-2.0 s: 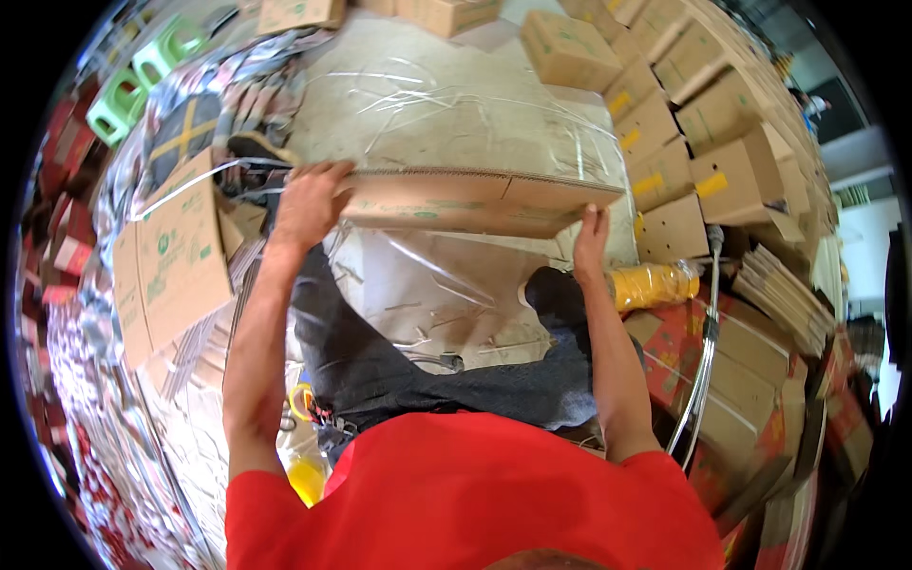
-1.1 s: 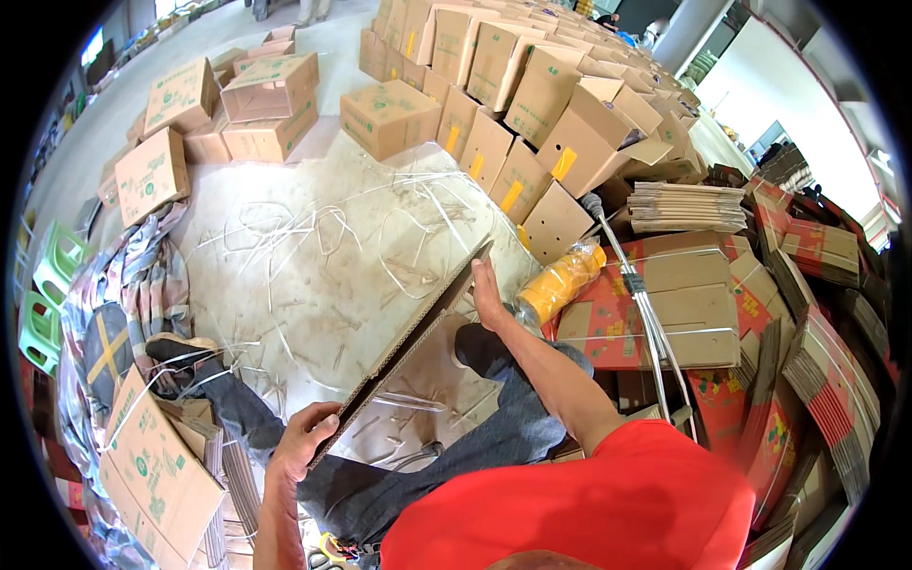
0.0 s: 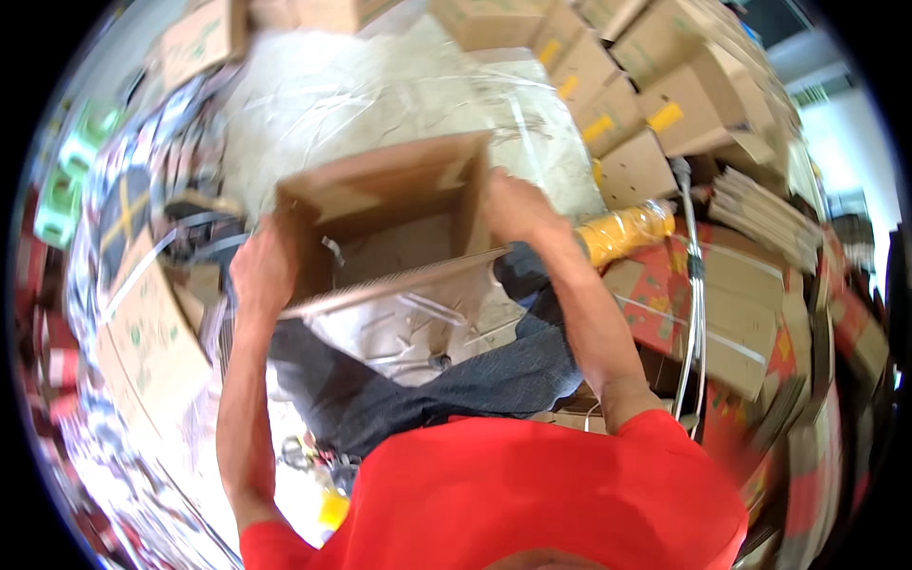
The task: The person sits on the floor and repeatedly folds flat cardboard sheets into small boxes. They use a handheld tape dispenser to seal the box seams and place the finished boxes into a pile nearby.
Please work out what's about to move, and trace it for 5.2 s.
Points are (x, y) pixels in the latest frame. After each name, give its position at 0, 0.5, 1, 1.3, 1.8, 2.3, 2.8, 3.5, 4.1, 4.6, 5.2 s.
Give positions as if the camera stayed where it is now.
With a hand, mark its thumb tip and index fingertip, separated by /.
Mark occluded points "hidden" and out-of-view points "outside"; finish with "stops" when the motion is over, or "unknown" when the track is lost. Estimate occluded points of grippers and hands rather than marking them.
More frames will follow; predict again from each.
brown cardboard box with green print: (388, 221) (384, 219) (381, 228) (388, 229) (391, 228) (394, 243) (382, 255) (382, 249) (397, 238) (382, 253) (361, 274)
blue and orange tape dispenser: (309, 441) (309, 441) (309, 441) (309, 441) (309, 441) hidden hidden hidden (314, 427) (294, 414) (381, 248)
left hand: (281, 243)/(268, 230) (313, 239)/(303, 233) (387, 304)/(358, 282) (380, 257)/(351, 234) (385, 241)/(374, 206) (436, 169)/(443, 143) (420, 221)/(439, 201) (428, 225)/(433, 192) (331, 427)/(309, 426) (307, 414)/(293, 424) (391, 278)/(373, 226)
right hand: (491, 207)/(497, 196) (449, 221)/(458, 196) (476, 205)/(465, 190) (485, 193)/(474, 186) (468, 235)/(475, 224) (460, 235)/(472, 215) (461, 230)/(471, 200) (475, 197)/(465, 214) (481, 184)/(473, 193) (474, 222)/(464, 224) (447, 237)/(440, 235)

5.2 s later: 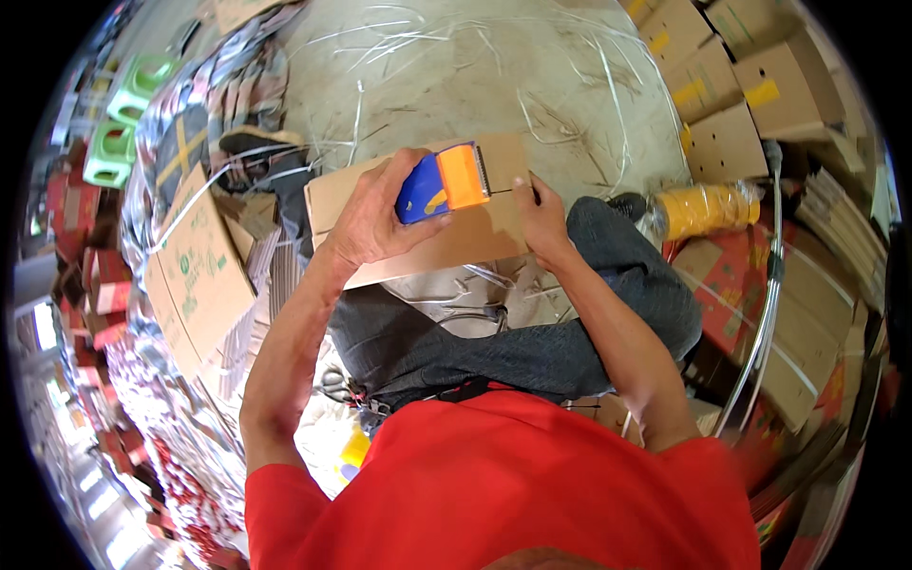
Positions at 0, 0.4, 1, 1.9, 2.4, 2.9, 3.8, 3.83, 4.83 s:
brown cardboard box with green print: (420, 211) (426, 206) (426, 207) (445, 206) (442, 203) (451, 197) (440, 204) (437, 207) (424, 208)
blue and orange tape dispenser: (439, 185) (441, 192) (460, 187) (460, 191) (466, 195) (470, 200) (463, 202) (462, 205) (479, 192)
left hand: (447, 219)/(431, 161) (449, 223)/(439, 168) (463, 218)/(457, 162) (449, 220)/(494, 169) (452, 220)/(495, 174) (475, 213)/(499, 177) (461, 216)/(496, 179) (460, 217)/(495, 179) (476, 199)/(486, 185)
right hand: (518, 181)/(511, 178) (512, 183)/(512, 180) (518, 170)/(496, 196) (615, 157)/(610, 177) (596, 175)/(591, 195) (547, 195)/(542, 209) (512, 146)/(511, 124) (506, 149)/(505, 126) (528, 152)/(519, 170)

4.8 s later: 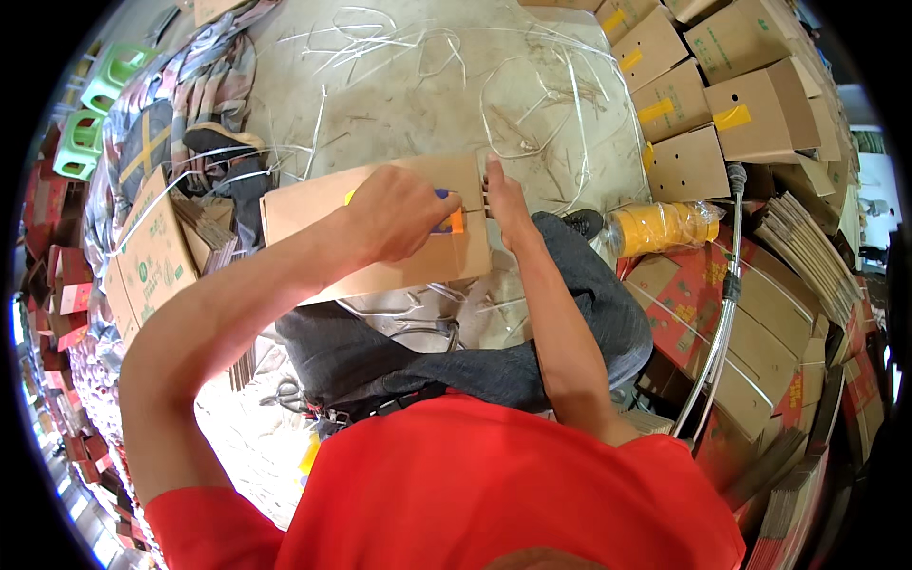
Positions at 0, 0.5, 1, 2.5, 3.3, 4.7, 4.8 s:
brown cardboard box with green print: (378, 225) (376, 231) (389, 223) (431, 185) (473, 186) (506, 171) (506, 165)
blue and orange tape dispenser: (432, 212) (363, 226) (237, 268) (369, 202) (352, 245) (327, 189) (335, 186)
left hand: (429, 220)/(439, 206) (390, 227)/(403, 214) (244, 277)/(270, 239) (377, 219)/(401, 175) (363, 247)/(375, 230) (356, 181)/(325, 170) (364, 175)/(334, 166)
right hand: (485, 169)/(475, 186) (474, 194)/(473, 200) (486, 188)/(486, 194) (498, 224)/(531, 153) (563, 155)/(584, 161) (606, 142)/(593, 149) (609, 141)/(597, 151)

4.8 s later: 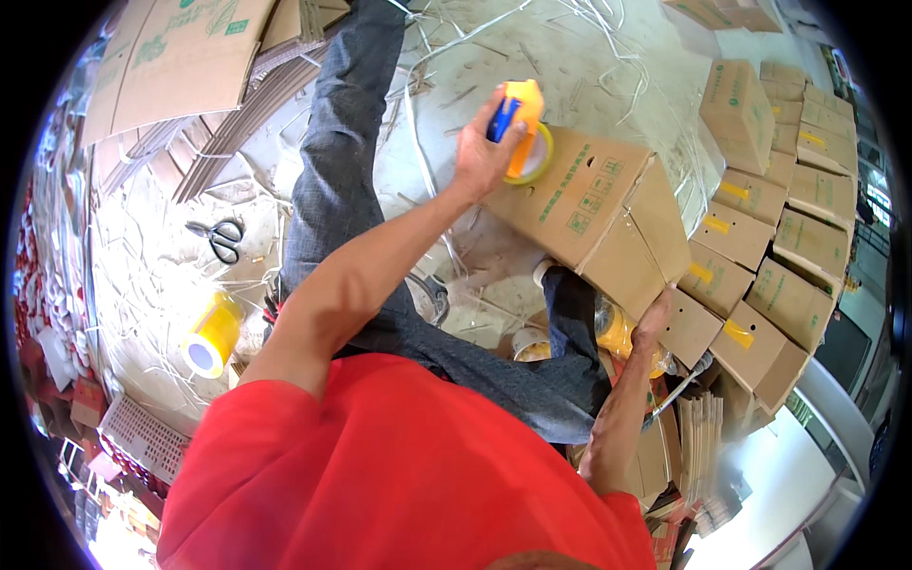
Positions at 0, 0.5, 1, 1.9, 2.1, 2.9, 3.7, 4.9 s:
brown cardboard box with green print: (591, 214) (582, 207) (582, 213) (604, 205) (622, 184) hidden hidden hidden
brown cardboard box with green print: (174, 57) (174, 57) (174, 57) (174, 57) (174, 57) (174, 57) (167, 40) (595, 223)
blue and orange tape dispenser: (519, 128) (362, 85) (282, 203) (261, 231) stops
left hand: (523, 128)/(501, 88) (370, 115)/(352, 58) (295, 216)/(281, 180) (507, 168)/(509, 156) (546, 144)/(559, 124) (673, 23)/outside (255, 95)/(247, 43) (678, 306)/(698, 299)
right hand: (674, 282)/(655, 273) (674, 283)/(659, 273) (667, 294)/(647, 289) (662, 298)/(642, 285) (649, 279)/(636, 267) (648, 277)/(651, 269) (621, 265)/(628, 251) (703, 322)/(710, 303)

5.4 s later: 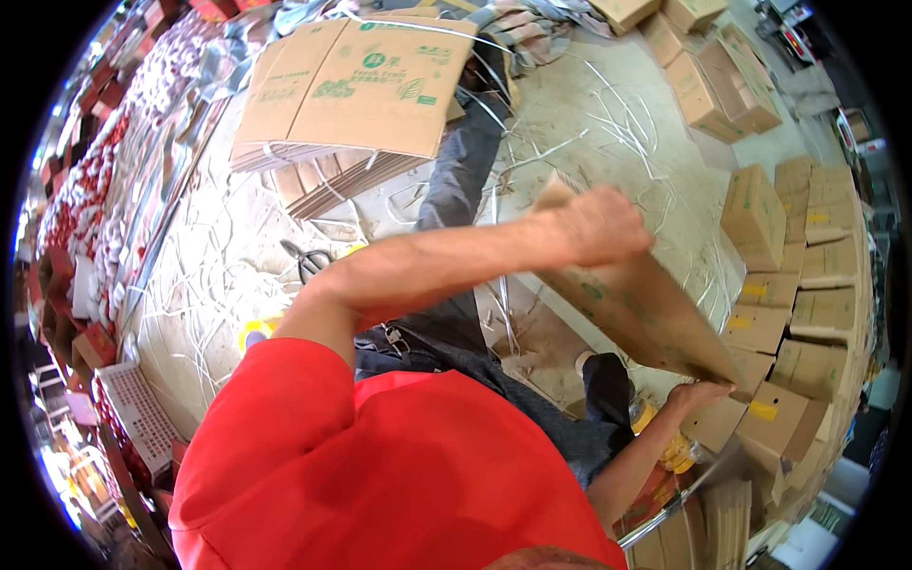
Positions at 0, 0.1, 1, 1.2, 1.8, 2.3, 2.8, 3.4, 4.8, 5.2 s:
brown cardboard box with green print: (634, 299) (619, 301) (631, 323) (640, 322) (627, 278) (625, 294) (629, 297) (626, 295) (620, 278) (617, 277)
left hand: (613, 241)/(617, 238) (604, 264)/(608, 259) (546, 287)/(529, 277) (548, 280)/(539, 265) (570, 221)/(578, 195) (566, 324)/(558, 291) (578, 295)/(578, 265) (558, 254)/(554, 202) (617, 295)/(643, 299) (614, 296)/(639, 295)
right hand: (733, 381)/(727, 364) (725, 376)/(715, 363) (698, 360)/(698, 354) (688, 357)/(682, 354) (652, 343)/(666, 341) (626, 321)/(623, 318) (680, 352)/(678, 344) (631, 345)/(638, 338) (621, 329)/(640, 321) (620, 329)/(636, 323)

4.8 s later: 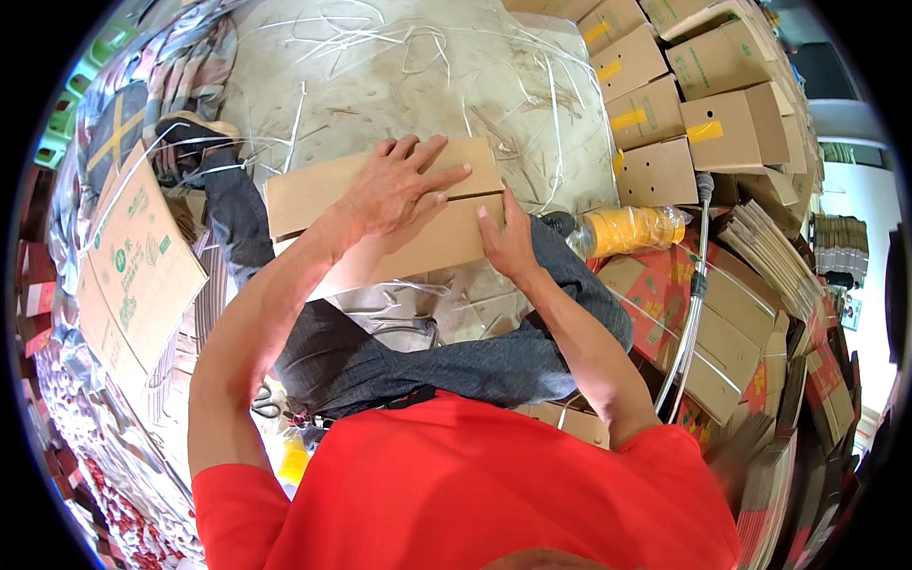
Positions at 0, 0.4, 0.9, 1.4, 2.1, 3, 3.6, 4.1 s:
brown cardboard box with green print: (388, 217) (384, 223) (385, 218) (397, 199) (405, 196) (367, 222) (384, 223) (400, 220)
blue and orange tape dispenser: hidden hidden hidden (262, 353) (261, 351) (419, 200) (434, 200) (454, 203)
left hand: (438, 194)/(466, 170) (435, 199)/(458, 172) (436, 206)/(447, 171) (266, 343)/(258, 338) (276, 357)/(261, 365) (417, 231)/(415, 169) (430, 230)/(432, 168) (429, 237)/(473, 178)
right hand: (480, 210)/(494, 180) (479, 211)/(493, 184) (487, 183)/(476, 188) (503, 175)/(489, 181) (510, 174)/(494, 180) (459, 192)/(463, 186) (472, 180)/(447, 208) (499, 176)/(487, 193)

